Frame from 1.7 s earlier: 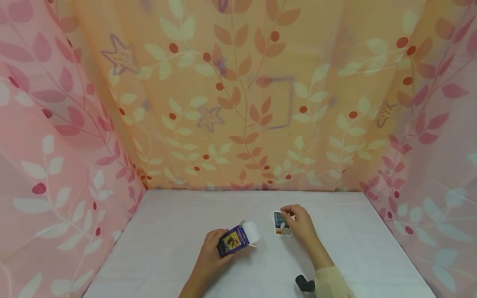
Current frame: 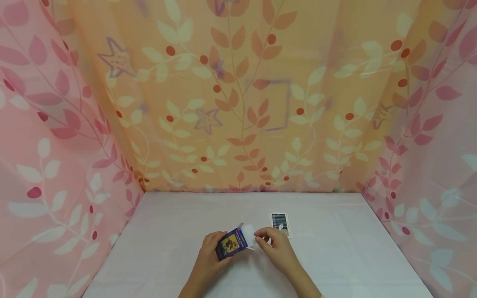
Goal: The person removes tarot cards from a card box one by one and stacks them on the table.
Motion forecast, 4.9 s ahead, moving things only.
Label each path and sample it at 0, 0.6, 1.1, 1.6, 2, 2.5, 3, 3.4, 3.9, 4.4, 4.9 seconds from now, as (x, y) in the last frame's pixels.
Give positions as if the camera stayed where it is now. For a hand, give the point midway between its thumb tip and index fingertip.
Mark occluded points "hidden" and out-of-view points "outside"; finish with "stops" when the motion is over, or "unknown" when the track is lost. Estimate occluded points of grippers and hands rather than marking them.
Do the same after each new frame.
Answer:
right hand: (254, 239) (251, 243) (249, 245) (248, 246) (248, 247) (250, 246) (251, 245) (252, 242) (254, 239) (259, 234) (264, 231)

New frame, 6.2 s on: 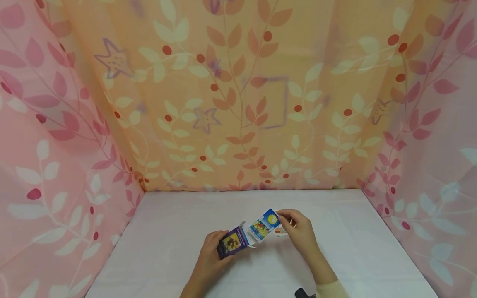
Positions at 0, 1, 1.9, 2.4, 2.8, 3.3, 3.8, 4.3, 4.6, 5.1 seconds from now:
blue tarot card with yellow moon: (264, 225) (272, 219) (277, 219) stops
right hand: (277, 217) (280, 205) (280, 204) (281, 208) stops

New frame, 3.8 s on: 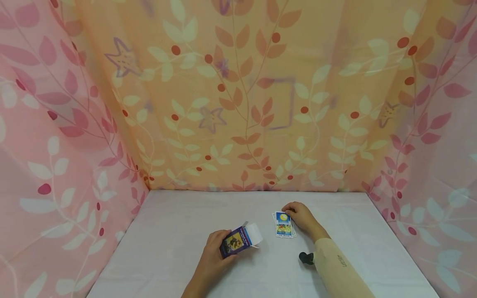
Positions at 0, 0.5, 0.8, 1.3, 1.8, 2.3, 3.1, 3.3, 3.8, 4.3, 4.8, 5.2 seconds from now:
right hand: (284, 212) (284, 212) (284, 210) (282, 210) (278, 216) (272, 225) (261, 232) (259, 235) (253, 241) stops

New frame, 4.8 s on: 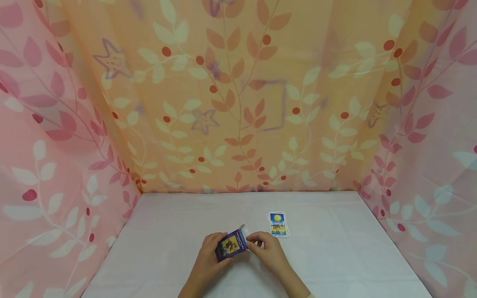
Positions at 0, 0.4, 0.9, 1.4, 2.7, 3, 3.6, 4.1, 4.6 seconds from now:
light blue tarot card with robed figure: (243, 239) (243, 239) (243, 239) (245, 238) (248, 233) (250, 232) (254, 229) (261, 225) (268, 218)
right hand: (245, 243) (245, 245) (245, 244) (248, 242) (258, 232) (261, 229) (267, 224) (273, 215) (277, 206)

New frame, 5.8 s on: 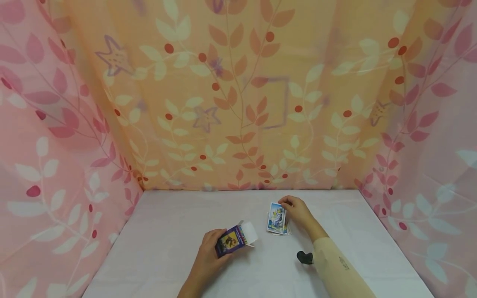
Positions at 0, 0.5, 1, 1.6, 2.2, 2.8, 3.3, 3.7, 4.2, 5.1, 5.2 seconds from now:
right hand: (280, 205) (279, 207) (279, 209) (278, 210) (279, 209) (281, 209) (279, 215) (277, 223) (272, 228) (252, 236) (251, 237)

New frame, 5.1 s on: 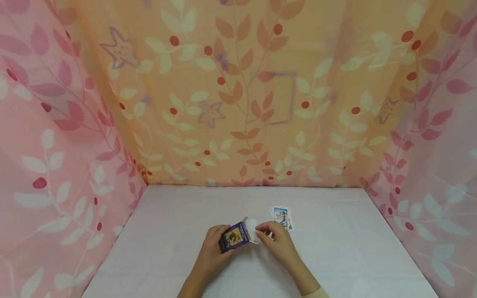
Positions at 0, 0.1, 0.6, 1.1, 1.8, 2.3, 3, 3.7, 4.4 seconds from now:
tarot card with pale sky and green plants: hidden hidden hidden (248, 232) (250, 231) (252, 231) (254, 230) (254, 227) (261, 222)
right hand: (255, 233) (254, 234) (251, 238) (250, 239) (253, 237) (257, 232) (261, 230) (265, 224) (275, 215)

